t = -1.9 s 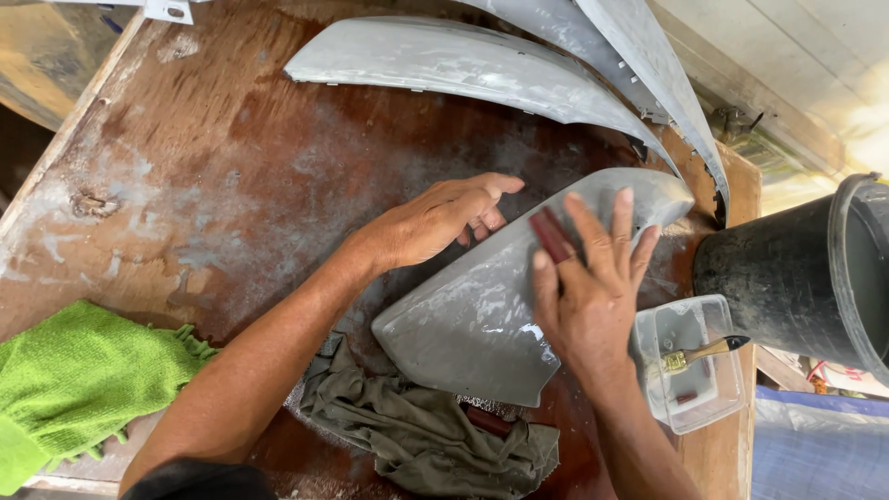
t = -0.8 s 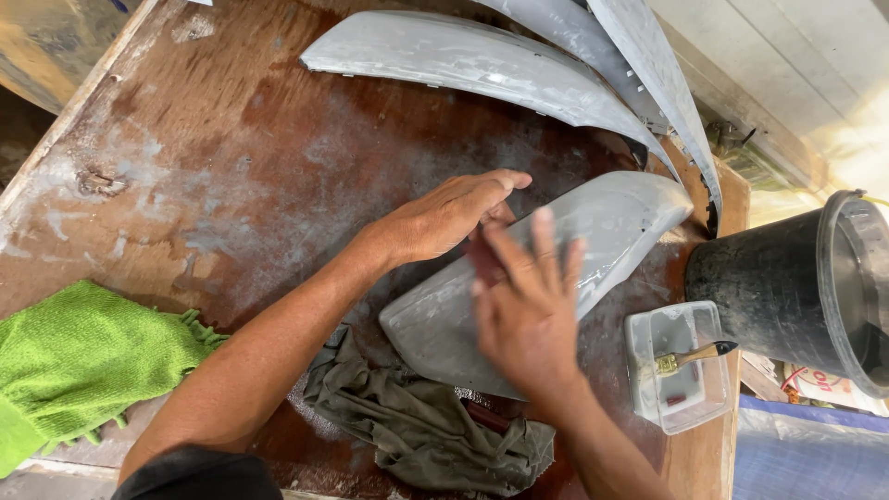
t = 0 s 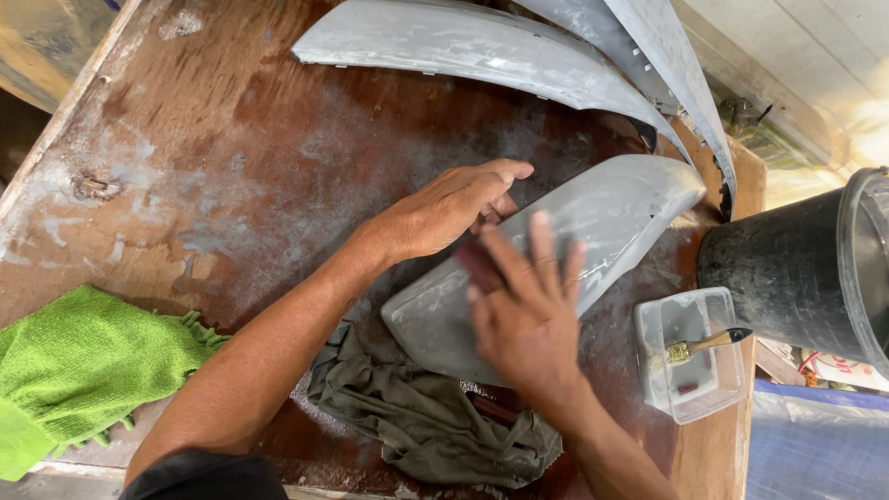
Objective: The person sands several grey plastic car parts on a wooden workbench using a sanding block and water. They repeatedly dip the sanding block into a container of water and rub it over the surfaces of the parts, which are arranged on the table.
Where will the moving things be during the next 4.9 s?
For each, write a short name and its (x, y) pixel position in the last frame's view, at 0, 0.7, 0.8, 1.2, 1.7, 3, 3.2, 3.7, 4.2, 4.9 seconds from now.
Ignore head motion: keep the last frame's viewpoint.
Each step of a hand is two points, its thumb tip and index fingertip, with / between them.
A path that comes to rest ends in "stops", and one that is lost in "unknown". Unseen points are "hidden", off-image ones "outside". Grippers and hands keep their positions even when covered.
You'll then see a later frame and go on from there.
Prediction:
maroon sanding block: (481, 267) (488, 269) (437, 309) (521, 268) (540, 280) (542, 302) (547, 298) (533, 308) (547, 298) (517, 334)
left hand: (493, 185)/(525, 175) (502, 194)/(526, 179) (500, 185)/(529, 184) (517, 217)/(533, 195) (513, 228)/(533, 201) (507, 244)/(521, 216) (516, 248)/(515, 210) stops
right hand: (474, 283)/(479, 284) (479, 288)/(486, 301) (429, 327)/(435, 306) (512, 284)/(512, 304) (531, 287)/(525, 259) (541, 304)/(523, 294) (547, 304)/(532, 295) (527, 311)/(512, 307) (550, 304)/(523, 296) (518, 342)/(505, 335)

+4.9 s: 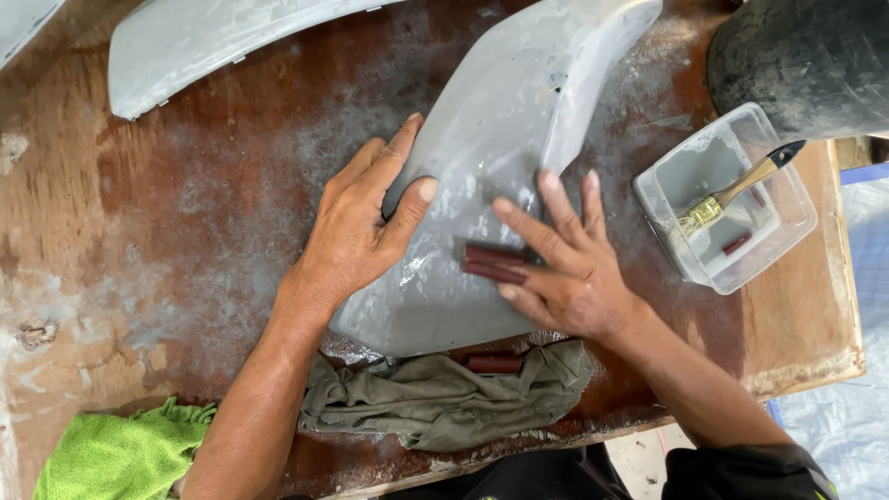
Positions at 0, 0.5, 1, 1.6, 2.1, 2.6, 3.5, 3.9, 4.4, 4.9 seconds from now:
maroon sanding block: (495, 264) (481, 277) (483, 266) (487, 237) (473, 250) (458, 246) (457, 215) (486, 167) (494, 172) (512, 156)
left hand: (432, 186)/(415, 124) (433, 184)/(414, 122) (430, 186)/(415, 126) (434, 187)/(418, 127) (419, 174)/(418, 126) (411, 169)/(422, 126) stops
right hand: (494, 276)/(484, 267) (486, 294)/(470, 281) (482, 278)/(473, 270) (485, 251)/(469, 240) (470, 261)/(439, 233) (456, 258)/(426, 231) (458, 234)/(446, 218) (479, 191)/(464, 173) (486, 190)/(469, 174) (508, 179)/(487, 163)

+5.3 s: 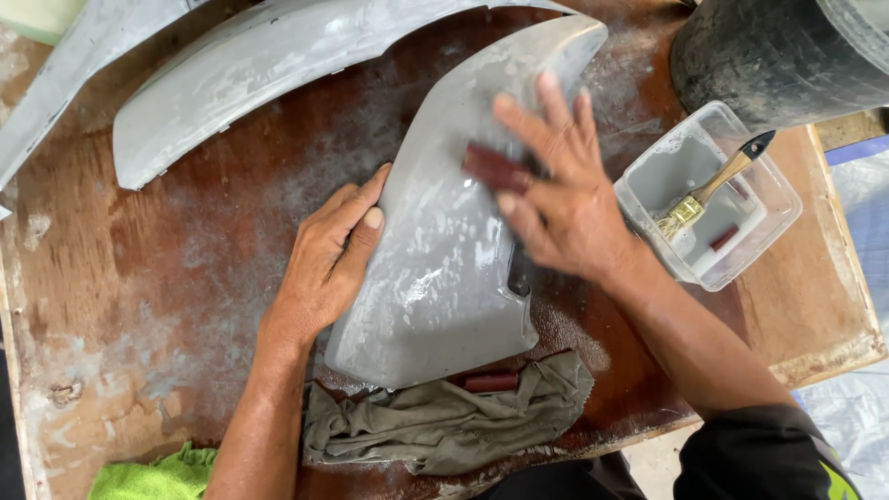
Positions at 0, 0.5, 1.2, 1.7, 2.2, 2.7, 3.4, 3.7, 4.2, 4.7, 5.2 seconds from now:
maroon sanding block: (496, 169) (491, 193) (493, 159) (516, 105) (523, 99) (542, 75) (601, 37) (616, 33) (599, 31) (540, 43) (483, 85)
wide grey fin-shaped plastic panel: (450, 217) (449, 207) (460, 206) (459, 224) (455, 228) (458, 227) (458, 241) (460, 239) (460, 244) (453, 242) (449, 243)
left hand: (381, 215)/(388, 173) (375, 211)/(382, 168) (427, 163)/(386, 104) (444, 179)/(399, 113) (443, 186)/(399, 122) (444, 186)/(402, 125) (447, 189)/(406, 123) (444, 190)/(398, 127) (447, 189)/(398, 128) (444, 185)/(403, 120) (444, 185)/(401, 119)
right hand: (497, 192)/(477, 177) (492, 214)/(465, 194) (503, 187)/(480, 164) (520, 130)/(499, 128) (530, 119)/(519, 142) (551, 89)/(522, 100) (605, 49)/(574, 75) (621, 51)/(596, 51) (600, 54)/(579, 42) (543, 62)/(527, 97) (485, 114)/(478, 124)

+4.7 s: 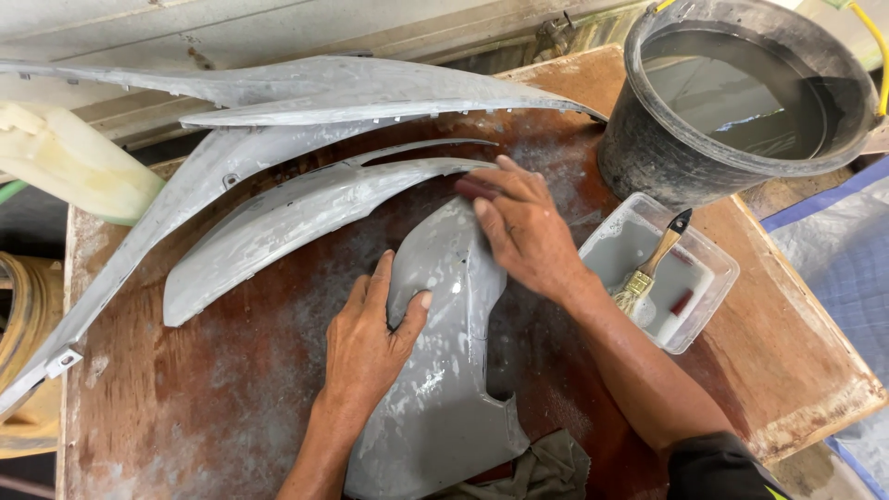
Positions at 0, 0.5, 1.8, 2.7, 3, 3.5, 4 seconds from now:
maroon sanding block: (475, 189) (439, 223) (463, 226) (463, 357) (464, 355) (469, 405) (481, 432)
wide grey fin-shaped plastic panel: (439, 342) (436, 342) (436, 341) (435, 333) (433, 330) (429, 320) (428, 322)
left hand: (423, 297)/(390, 254) (423, 297)/(389, 254) (425, 296)/(390, 251) (406, 283)/(389, 244) (402, 284)/(387, 244) stops
right hand: (477, 201)/(478, 223) (441, 243)/(443, 248) (469, 239)/(471, 257) (470, 376)/(463, 363) (469, 377)/(449, 358) (475, 422)/(467, 409) (495, 447)/(490, 437)

